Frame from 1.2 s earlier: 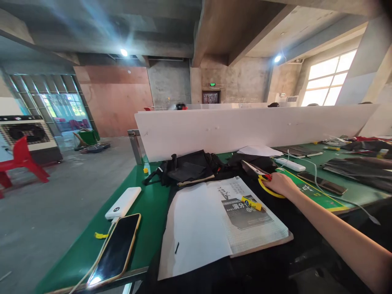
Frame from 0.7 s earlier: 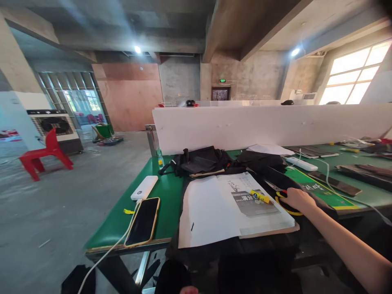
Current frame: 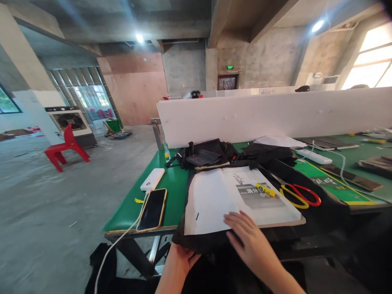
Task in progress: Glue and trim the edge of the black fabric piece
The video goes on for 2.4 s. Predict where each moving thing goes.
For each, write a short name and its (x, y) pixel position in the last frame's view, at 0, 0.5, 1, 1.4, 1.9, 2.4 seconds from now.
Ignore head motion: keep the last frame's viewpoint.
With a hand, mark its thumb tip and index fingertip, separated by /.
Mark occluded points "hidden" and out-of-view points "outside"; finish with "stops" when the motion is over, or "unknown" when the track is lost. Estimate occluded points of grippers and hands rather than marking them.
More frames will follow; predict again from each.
smartphone in a yellow case: (153, 209) (153, 209) (153, 209) (150, 225) (152, 230) (151, 227)
left hand: (181, 228)/(190, 226) (150, 245)/(149, 239) (148, 238)/(152, 224) (145, 266)/(144, 250) (148, 275)/(149, 258) (147, 264)/(149, 246)
right hand: (234, 231)/(225, 222) (206, 245)/(202, 247) (192, 277)/(189, 282) (168, 234)/(162, 230) (160, 212)/(158, 221) (161, 212)/(156, 219)

